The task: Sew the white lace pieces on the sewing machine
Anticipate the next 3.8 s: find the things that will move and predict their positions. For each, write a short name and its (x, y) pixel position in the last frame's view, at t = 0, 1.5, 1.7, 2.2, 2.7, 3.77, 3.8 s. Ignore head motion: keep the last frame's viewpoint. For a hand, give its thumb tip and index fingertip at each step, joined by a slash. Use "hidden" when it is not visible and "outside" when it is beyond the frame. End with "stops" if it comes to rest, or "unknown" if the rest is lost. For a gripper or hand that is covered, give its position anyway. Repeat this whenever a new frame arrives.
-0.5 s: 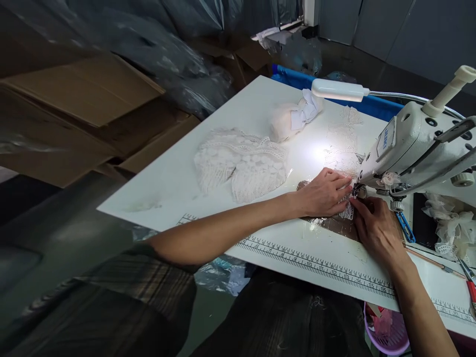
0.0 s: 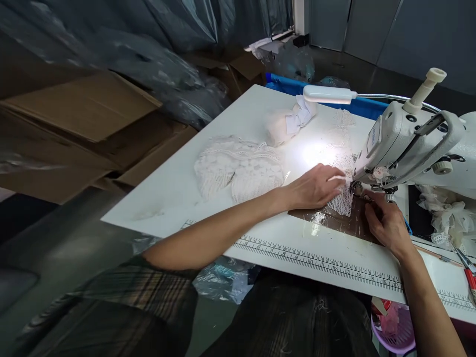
white lace piece: (342, 197) (345, 194) (344, 193) (344, 195) (345, 195) (341, 180) (341, 179)
left hand: (339, 191)/(343, 184) (340, 204)/(336, 209) (340, 207)/(337, 211) (341, 209)/(336, 213) (341, 208)/(335, 212) (337, 217)/(344, 205) (338, 217)/(344, 204)
right hand: (368, 205)/(361, 193) (352, 221)/(337, 216) (352, 220)/(337, 216) (355, 211)/(346, 199) (357, 213)/(344, 203) (357, 211)/(346, 199) (357, 211)/(346, 199)

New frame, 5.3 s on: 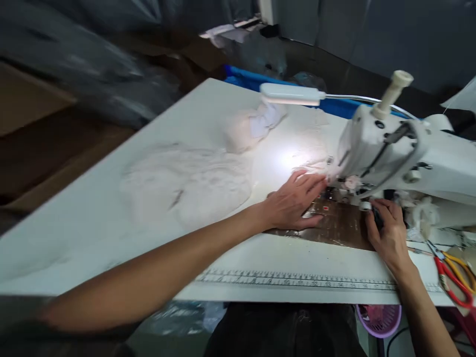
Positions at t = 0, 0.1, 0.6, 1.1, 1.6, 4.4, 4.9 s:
blue thread snips: (379, 220) (379, 220) (371, 201) (414, 251) stops
black smartphone: (381, 215) (381, 215) (386, 203) (380, 204) (381, 204) (387, 205) (387, 205)
left hand: (322, 216)/(329, 189) (323, 213)/(330, 187) (323, 213)/(330, 190) (321, 210)/(329, 191) (321, 209)/(327, 192) (137, 153)/(135, 128) (135, 166)/(145, 170)
right hand: (369, 211)/(366, 202) (381, 210)/(386, 198) (376, 194)/(385, 192) (370, 194)/(371, 186) (365, 195)/(389, 188) unknown

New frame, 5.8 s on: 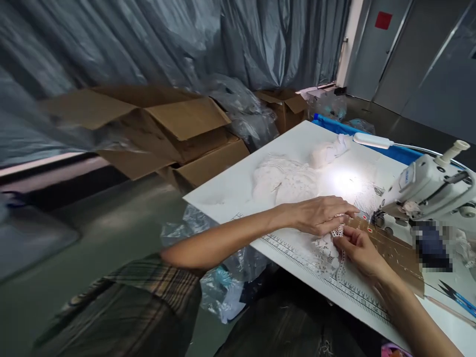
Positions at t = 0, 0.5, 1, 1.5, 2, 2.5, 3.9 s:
white lace piece: (329, 246) (369, 241) (373, 241) (356, 241) stops
left hand: (344, 224)/(360, 220) (352, 225)/(367, 216) (356, 242)/(360, 235) (355, 233)/(360, 218) (356, 231)/(358, 215) (357, 236)/(357, 216) (354, 237)/(353, 214)
right hand: (326, 239)/(333, 242) (384, 229)/(386, 234) unknown

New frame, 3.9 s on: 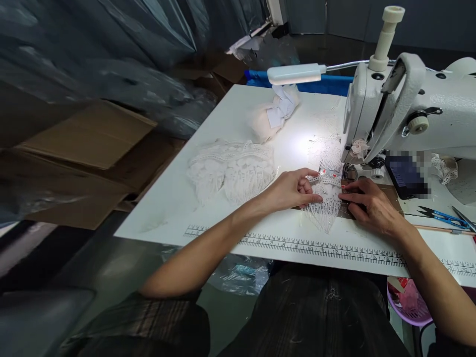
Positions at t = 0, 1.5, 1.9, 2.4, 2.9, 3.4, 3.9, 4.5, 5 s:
white lace piece: (326, 200) (325, 201) (328, 197) (330, 194) (331, 194) (332, 195) (335, 188) (335, 180) (336, 178)
left hand: (323, 200)/(320, 177) (332, 194)/(335, 196) (335, 189)/(340, 184) (336, 190)/(343, 179) (336, 188)/(343, 178) (334, 192)/(337, 186) (337, 184)/(341, 175) (331, 184)/(334, 186) (333, 193)/(330, 198)
right hand: (350, 201)/(336, 196) (348, 208)/(332, 204) (348, 202)/(334, 195) (349, 199)/(335, 191) (349, 197)/(335, 191) (349, 197)/(337, 189) (349, 191)/(339, 179) (360, 187)/(352, 176) (360, 187)/(352, 178)

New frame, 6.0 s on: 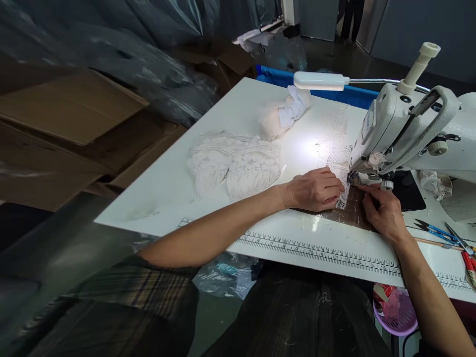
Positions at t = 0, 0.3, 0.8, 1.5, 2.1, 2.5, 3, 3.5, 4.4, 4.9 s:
white lace piece: (343, 184) (342, 186) (343, 184) (341, 179) (338, 171) (338, 167) (338, 163) (339, 161) (335, 158) (339, 161)
left hand: (338, 193)/(335, 199) (340, 197)/(336, 201) (342, 199)/(336, 203) (340, 206)/(333, 206) (338, 206)/(337, 198) (339, 207)/(339, 194) (340, 206)/(342, 187) (343, 207)/(342, 182) (345, 203)/(343, 168) (285, 175)/(267, 169)
right hand: (365, 195)/(357, 187) (360, 198)/(350, 187) (356, 204)/(345, 191) (354, 205)/(342, 195) (354, 199)/(344, 187) stops

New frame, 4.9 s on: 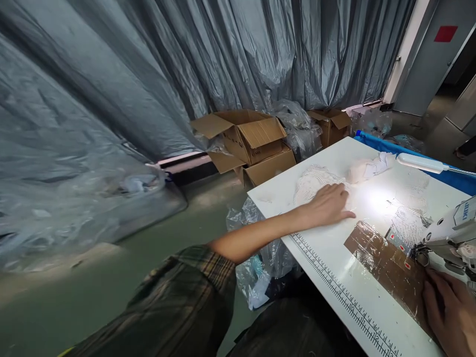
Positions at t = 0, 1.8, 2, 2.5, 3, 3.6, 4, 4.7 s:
white lace piece: (324, 198) (401, 265) (401, 267) (403, 271) (385, 262) (383, 259) (385, 258) (384, 255)
left hand: (355, 217)/(343, 206) (417, 224)/(420, 227) (402, 236)/(410, 247) (407, 256)/(400, 253) (389, 250)/(392, 231) (388, 247)/(385, 227) (388, 247)/(386, 228) (391, 230)/(391, 221)
right hand: (425, 283)/(420, 268) (433, 279)/(421, 275) (427, 282)/(420, 270) (413, 269)/(411, 261) (412, 270)/(403, 255) (415, 276)/(403, 257) (417, 279)/(404, 258) (406, 288)/(390, 272)

